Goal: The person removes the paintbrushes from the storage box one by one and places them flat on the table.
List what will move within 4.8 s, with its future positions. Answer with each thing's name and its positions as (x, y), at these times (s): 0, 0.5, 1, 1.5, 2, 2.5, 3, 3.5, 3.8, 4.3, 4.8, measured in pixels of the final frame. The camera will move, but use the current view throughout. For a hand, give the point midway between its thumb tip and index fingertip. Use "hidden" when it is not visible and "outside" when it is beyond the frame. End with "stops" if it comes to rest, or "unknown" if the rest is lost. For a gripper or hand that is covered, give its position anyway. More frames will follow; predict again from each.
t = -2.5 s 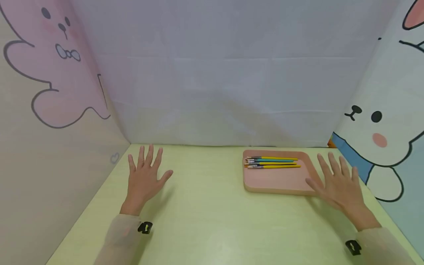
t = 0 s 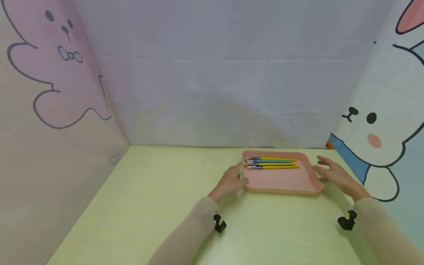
pink tray: (280, 174) (281, 174) (280, 174) (276, 175) (269, 175) (261, 176) (252, 178) (245, 181) (241, 183) (237, 184) (235, 186)
yellow paintbrush: (273, 167) (273, 167) (273, 167) (269, 168) (263, 169) (255, 170) (248, 172) (241, 174) (237, 176) (233, 177) (231, 179)
dark blue paintbrush: (270, 166) (270, 166) (270, 166) (266, 167) (260, 167) (252, 169) (244, 171) (238, 173) (234, 175) (230, 176) (228, 178)
yellow paintbrush: (271, 164) (271, 164) (271, 164) (267, 165) (261, 166) (253, 168) (246, 169) (239, 171) (235, 173) (231, 174) (229, 176)
left hand: (243, 169) (244, 172) (243, 172) (239, 172) (232, 173) (224, 175) (215, 177) (208, 180) (204, 182) (200, 183) (198, 185)
right hand: (315, 161) (312, 166) (310, 167) (306, 168) (299, 169) (291, 172) (282, 173) (277, 175) (273, 176) (268, 178) (267, 180)

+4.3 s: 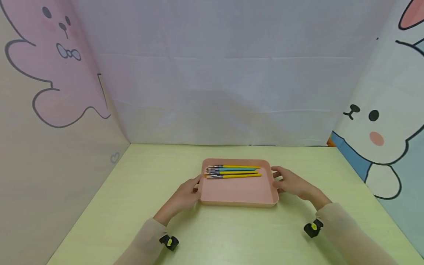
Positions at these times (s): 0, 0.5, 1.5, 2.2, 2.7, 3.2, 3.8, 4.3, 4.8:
right hand: (270, 176) (268, 179) (268, 179) (256, 170) (240, 170) (233, 175) (232, 181) (233, 182) (238, 177)

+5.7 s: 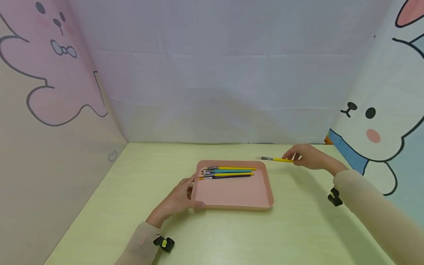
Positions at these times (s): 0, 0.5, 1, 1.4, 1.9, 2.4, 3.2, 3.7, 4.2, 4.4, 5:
yellow paintbrush: (285, 160) (294, 165) stops
right hand: (286, 161) (297, 166) (295, 170) (295, 170) (295, 169) (295, 167) (268, 159) (242, 162) (231, 171) (229, 174) (227, 177)

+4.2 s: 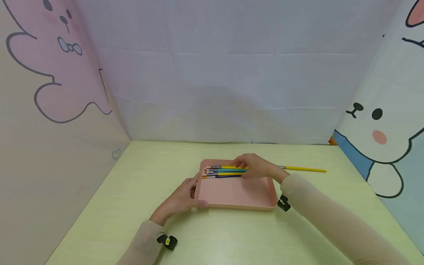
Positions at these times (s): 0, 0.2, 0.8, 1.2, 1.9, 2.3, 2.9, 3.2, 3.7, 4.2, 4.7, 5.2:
dark blue paintbrush: (229, 177) (229, 177) (229, 177) (229, 177) (230, 180) (230, 180) (231, 175) (240, 168) (263, 163) (283, 161) (294, 161) (301, 165)
right hand: (235, 170) (233, 173) (230, 176) (230, 178) (232, 181) (233, 180) (238, 174) (246, 170) (266, 164) (287, 163) (299, 163) (304, 167)

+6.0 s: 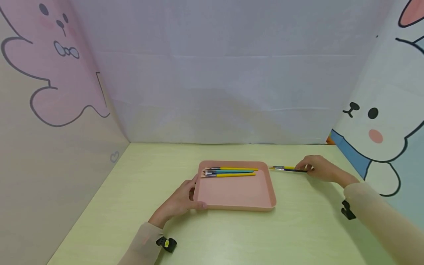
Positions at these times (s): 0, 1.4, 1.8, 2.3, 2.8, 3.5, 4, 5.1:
right hand: (300, 171) (301, 171) (300, 171) (292, 164) (270, 159) (246, 161) (235, 168) (231, 176)

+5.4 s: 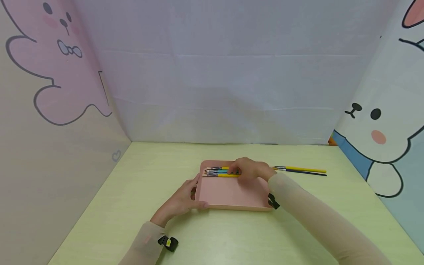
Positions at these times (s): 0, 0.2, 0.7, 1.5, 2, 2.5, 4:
yellow paintbrush: (230, 175) (230, 176) (232, 178) (250, 163) (280, 163) (295, 168) (301, 173)
right hand: (233, 177) (233, 177) (235, 177) (256, 164) (283, 164) (300, 169) (305, 173)

